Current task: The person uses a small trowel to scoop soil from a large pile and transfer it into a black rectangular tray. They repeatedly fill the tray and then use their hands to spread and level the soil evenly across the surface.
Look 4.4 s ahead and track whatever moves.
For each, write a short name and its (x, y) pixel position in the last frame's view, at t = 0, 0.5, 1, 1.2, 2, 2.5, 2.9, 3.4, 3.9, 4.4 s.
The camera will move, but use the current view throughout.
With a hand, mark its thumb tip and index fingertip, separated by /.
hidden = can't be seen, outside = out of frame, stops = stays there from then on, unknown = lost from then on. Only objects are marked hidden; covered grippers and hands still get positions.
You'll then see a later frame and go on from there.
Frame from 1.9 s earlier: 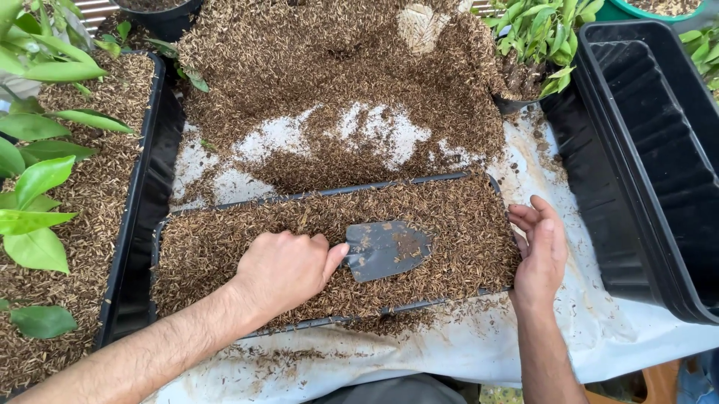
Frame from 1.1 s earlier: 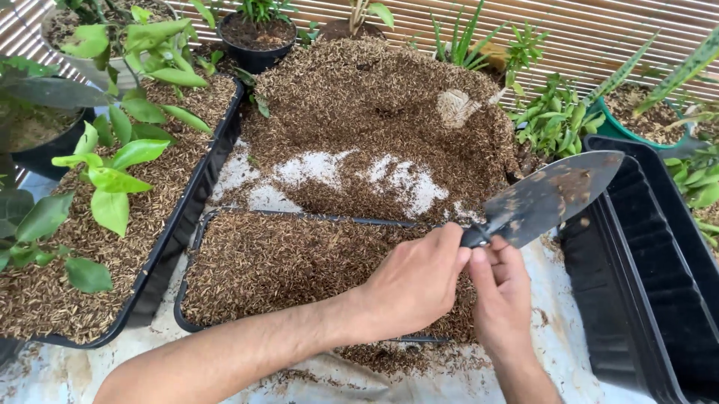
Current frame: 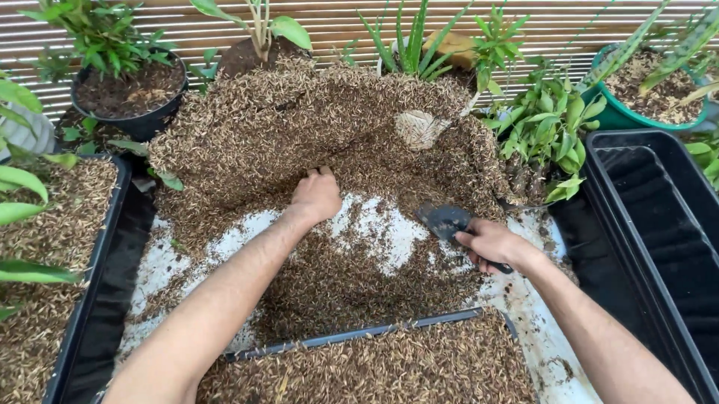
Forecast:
small metal trowel with black handle: (458, 229) (419, 205) (436, 229) stops
black rectangular tray filled with soil: (348, 376) (348, 376) (348, 376) (348, 376) outside outside (476, 397) outside stops
left hand: (339, 199)/(325, 182) (358, 195)/(350, 183) (334, 263)/(336, 252) (236, 366)/(244, 317) outside outside outside/(327, 398) outside/(319, 401) outside outside
right hand: (462, 237)/(465, 247) (421, 212)/(430, 215) (434, 278)/(428, 266) (470, 328)/(463, 300) (513, 345)/(510, 319) (561, 330)/(559, 305) (608, 311)/(608, 289) (574, 344)/(576, 321) outside outside

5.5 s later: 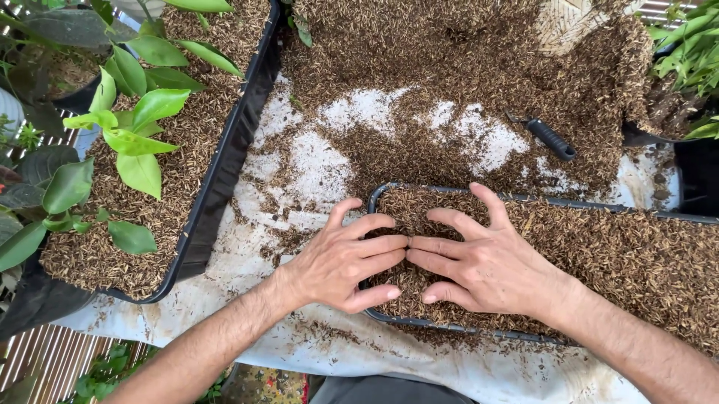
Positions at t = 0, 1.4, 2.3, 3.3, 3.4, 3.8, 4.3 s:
left hand: (398, 290)/(400, 257) (406, 287)/(392, 257) (407, 287)/(388, 259) (413, 288)/(384, 264) stops
right hand: (426, 302)/(411, 251) (416, 296)/(413, 250) (412, 299)/(411, 250) (402, 301)/(417, 256) (402, 297)/(418, 256) (398, 298)/(417, 257) (396, 296)/(421, 260)

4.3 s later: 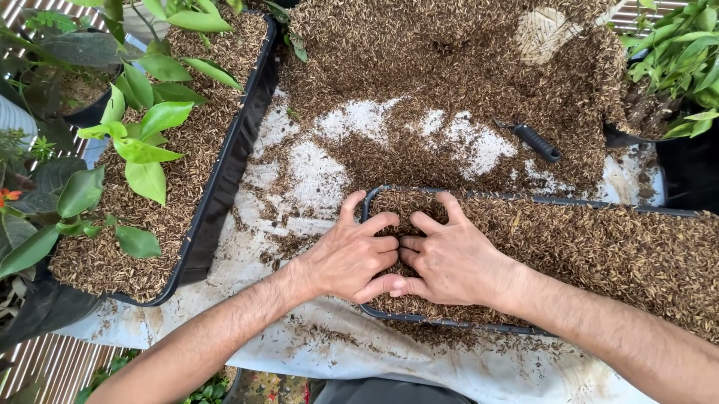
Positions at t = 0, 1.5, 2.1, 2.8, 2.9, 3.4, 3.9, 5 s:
left hand: (406, 285)/(377, 268) (407, 286)/(375, 267) (408, 288)/(376, 266) (407, 286)/(375, 267) (408, 287)/(376, 267) (408, 285)/(377, 266) (408, 287)/(376, 266) (413, 244)/(416, 229)
right hand: (390, 293)/(416, 259) (392, 291)/(427, 260) (388, 295)/(419, 261) (392, 291)/(424, 260) (388, 294)/(416, 260) (388, 291)/(416, 260) (390, 288)/(417, 258) (476, 272)/(475, 265)

